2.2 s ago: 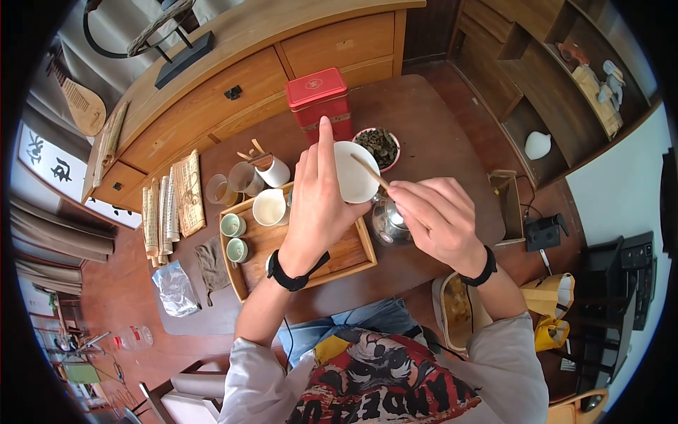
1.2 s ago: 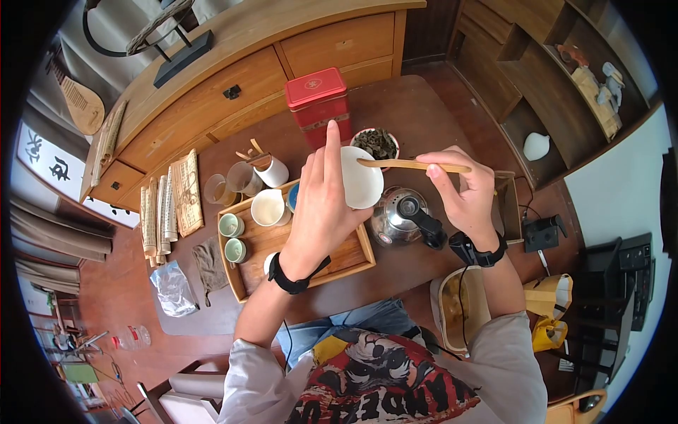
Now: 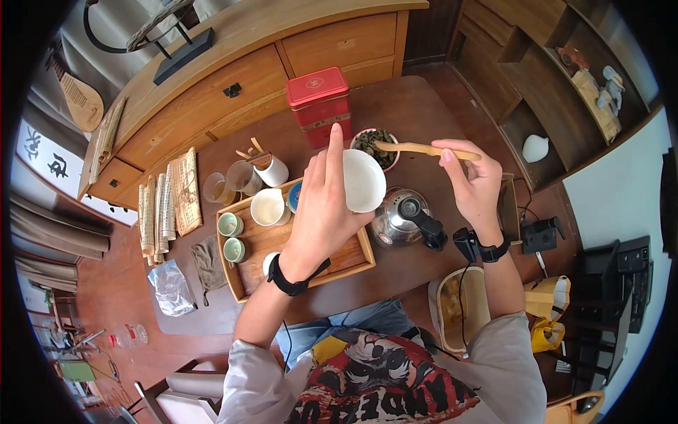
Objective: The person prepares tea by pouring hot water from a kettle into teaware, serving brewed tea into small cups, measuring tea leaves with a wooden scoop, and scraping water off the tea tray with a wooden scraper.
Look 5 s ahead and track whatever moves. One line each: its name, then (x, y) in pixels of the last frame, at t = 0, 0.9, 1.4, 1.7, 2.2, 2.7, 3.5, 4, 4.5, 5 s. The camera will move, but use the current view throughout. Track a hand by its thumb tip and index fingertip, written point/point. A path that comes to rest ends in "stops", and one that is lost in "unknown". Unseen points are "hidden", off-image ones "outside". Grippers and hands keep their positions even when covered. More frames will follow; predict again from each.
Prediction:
white gaiwan bowl: (358, 181) (343, 190) (336, 199) (347, 201) (348, 198) (351, 195) (347, 199) (336, 252) (328, 244) (327, 247)
wooden tea scoop: (427, 149) (429, 162) (433, 159) (410, 195) (386, 204) (413, 181) (429, 157) (386, 185) (380, 193) (378, 183)
left hand: (366, 203)/(335, 124) (352, 212)/(317, 137) (347, 220)/(307, 149) (360, 218)/(317, 150) (360, 214)/(322, 146) (362, 215)/(321, 142) (358, 222)/(317, 149) (346, 271)/(315, 219) (340, 266)/(313, 227) (345, 260)/(307, 223)
right hand: (444, 154)/(435, 144) (442, 155)/(434, 155) (450, 156)/(442, 154) (427, 194)/(419, 185) (397, 208)/(392, 199) (433, 180)/(428, 169) (445, 164)/(439, 152) (409, 214)/(397, 198) (396, 207)/(383, 193) (396, 195)/(387, 180)

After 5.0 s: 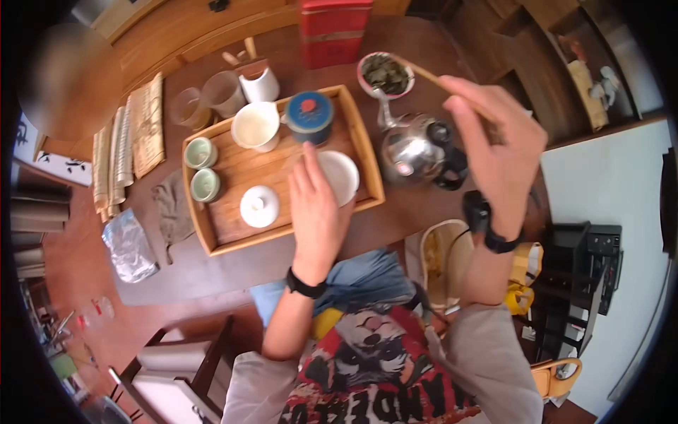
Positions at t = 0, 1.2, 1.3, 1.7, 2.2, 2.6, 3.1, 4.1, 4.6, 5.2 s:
white gaiwan bowl: (335, 178) (335, 178) (335, 178) (335, 178) (335, 178) (335, 178) (335, 178) (335, 178) (335, 178) (321, 179)
wooden tea scoop: (441, 84) (158, 204) (142, 218) (152, 265) (277, 221) (368, 177) (350, 162) stops
white gaiwan lid: (260, 206) (260, 206) (260, 206) (260, 206) (260, 206) (260, 207) (261, 205) (329, 177) (329, 176) (319, 177)
left hand: (347, 195)/(309, 143) (173, 250)/(174, 238) (172, 251)/(174, 239) (169, 251)/(169, 239) (240, 237)/(236, 232) (260, 214)/(250, 196) (260, 214)/(254, 197) (328, 186)/(330, 167) (328, 187)/(333, 167) (331, 203)/(301, 143)
right hand: (460, 102)/(456, 81) (172, 195)/(175, 194) (164, 212)/(162, 206) (204, 266)/(177, 260) (316, 206)/(304, 192) (381, 187)/(377, 173) (361, 199)/(360, 178) (364, 184)/(363, 141) (359, 184)/(358, 147) (355, 186)/(345, 148)

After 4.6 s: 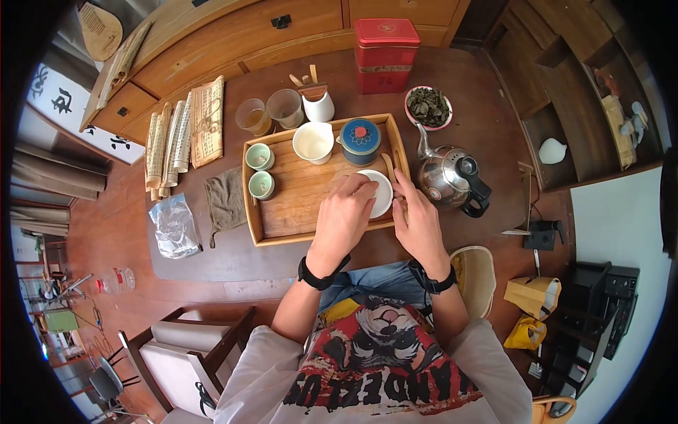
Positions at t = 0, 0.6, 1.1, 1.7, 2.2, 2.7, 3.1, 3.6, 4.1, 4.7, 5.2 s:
white gaiwan bowl: (374, 194) (364, 194) (300, 190) stops
white gaiwan lid: (372, 193) (363, 192) (300, 187) stops
blue lid with red knob: (360, 136) (360, 136) (360, 136) (358, 136) (356, 177) (348, 196) stops
left hand: (370, 202)/(376, 186) (370, 216)/(352, 162) (314, 203)/(282, 160) (337, 196)/(309, 154) (352, 220)/(345, 179) (354, 230)/(348, 194) (352, 222)/(340, 187) (355, 225)/(343, 190) (356, 224)/(343, 189) (376, 162)/(335, 121) (379, 159)/(319, 121)
right hand: (396, 202)/(399, 171) (392, 204)/(388, 171) (330, 197)/(323, 164) (361, 136)/(362, 115) (355, 187)/(354, 152) (352, 203)/(349, 177) (363, 162)/(369, 116) (351, 156)/(365, 99) (347, 152)/(365, 95) (379, 121)/(386, 104) (403, 136)/(403, 107)

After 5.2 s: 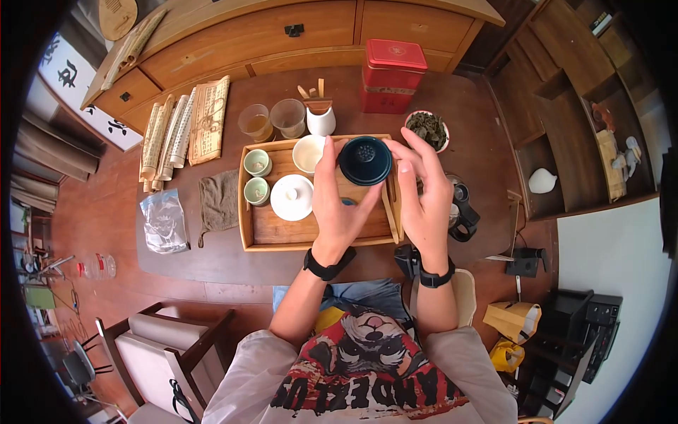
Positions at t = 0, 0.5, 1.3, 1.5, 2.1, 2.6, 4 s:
wooden tea scoop: (390, 210) (390, 210) (385, 205) (392, 203) (397, 203) (397, 198) (413, 186)
dark blue strainer cup: (366, 160) (351, 176) (340, 166) (340, 168) (365, 172) (371, 176) (384, 163)
left hand: (376, 179)/(325, 136) (366, 191)/(299, 162) (353, 180)/(300, 137) (353, 183)/(299, 137) (369, 189)/(335, 135) (372, 191)/(344, 141) (383, 183)/(360, 121)
right hand: (403, 160)/(406, 133) (391, 183)/(398, 147) (387, 223)/(396, 220) (400, 214)/(405, 217) (400, 213)/(402, 197) (394, 206)/(397, 191) (414, 198)/(419, 185)

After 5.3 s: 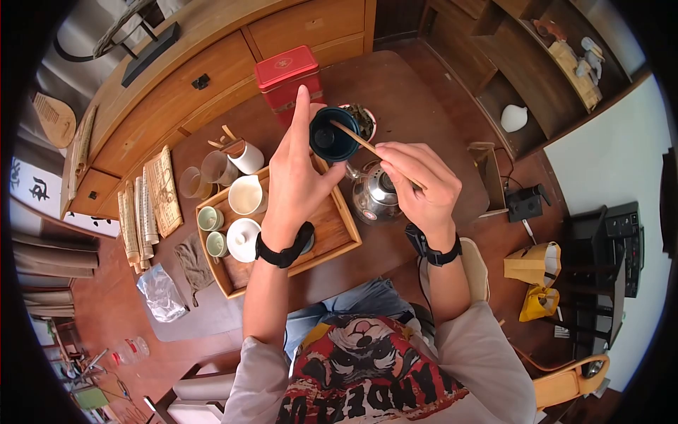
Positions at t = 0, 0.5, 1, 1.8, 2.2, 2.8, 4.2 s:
wooden tea scoop: (377, 153) (403, 131) (360, 154) (375, 152) (377, 145) (393, 137) (405, 118)
right hand: (382, 163)/(382, 149) (406, 136)/(407, 126) (362, 161)/(360, 150) (380, 158)/(378, 147) (383, 150)/(382, 138) (391, 141)/(389, 129) (413, 118)/(410, 111)

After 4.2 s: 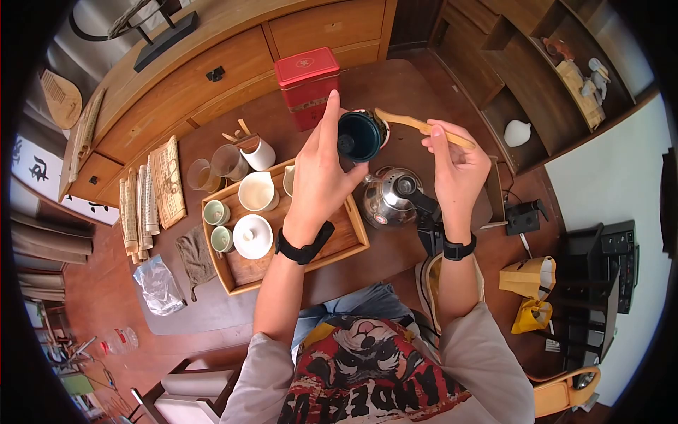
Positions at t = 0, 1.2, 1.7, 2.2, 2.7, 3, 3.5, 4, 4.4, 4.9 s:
wooden tea scoop: (425, 127) (419, 130) (415, 130) (421, 125) (390, 139) (372, 166) (376, 174) (379, 173) (407, 147) (422, 108)
dark blue strainer cup: (357, 137) (352, 137) (354, 137) (346, 139) (303, 185) (290, 204) (290, 179) (298, 179) stops
left hand: (360, 158)/(334, 89) (364, 155)/(322, 96) (367, 154)/(323, 98) (362, 159)/(317, 106) (323, 203)/(270, 149) (307, 221)/(252, 170) (309, 191)/(266, 148) (316, 191)/(275, 156) (322, 193)/(289, 158) (358, 153)/(361, 120)
right hand: (433, 128)/(430, 121) (427, 133)/(427, 123) (425, 132)/(423, 123) (432, 130)/(427, 120) (408, 142)/(403, 133) (397, 169)/(387, 156) (398, 174)/(390, 164) (399, 172)/(391, 163) (425, 146)/(417, 138) (431, 106)/(425, 101)

